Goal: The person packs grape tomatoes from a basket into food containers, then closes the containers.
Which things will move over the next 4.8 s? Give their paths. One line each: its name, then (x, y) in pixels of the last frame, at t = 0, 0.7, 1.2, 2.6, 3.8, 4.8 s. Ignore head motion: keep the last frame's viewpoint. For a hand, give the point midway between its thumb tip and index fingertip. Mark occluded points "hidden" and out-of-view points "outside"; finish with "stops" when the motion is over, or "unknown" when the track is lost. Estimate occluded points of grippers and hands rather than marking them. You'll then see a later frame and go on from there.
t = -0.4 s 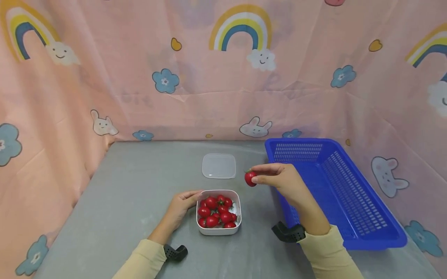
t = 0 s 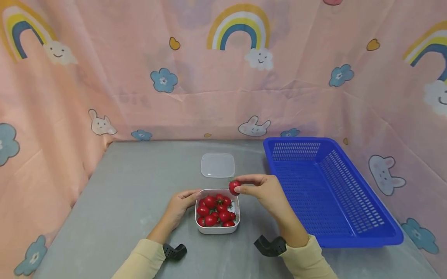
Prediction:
red grape tomato: (235, 188) (216, 205) (216, 209) hidden hidden hidden
left hand: (208, 193) (209, 193) (209, 193) (204, 162) (203, 156) (205, 169)
right hand: (242, 182) (221, 201) (221, 198) (244, 164) (238, 154) (245, 170)

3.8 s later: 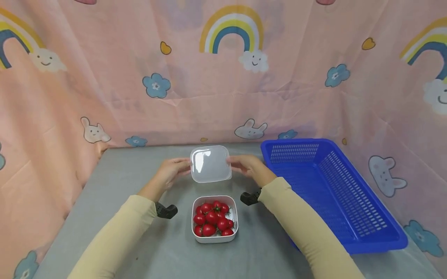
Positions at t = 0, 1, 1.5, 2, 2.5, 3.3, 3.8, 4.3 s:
translucent plastic container lid: (211, 164) (213, 177) (215, 189) (216, 204) (215, 212) stops
left hand: (198, 161) (200, 175) (200, 190) (203, 206) (201, 219) (204, 199) (203, 202) (202, 214)
right hand: (235, 158) (241, 175) (243, 190) (243, 201) (243, 209) (241, 202) (241, 206) (242, 225)

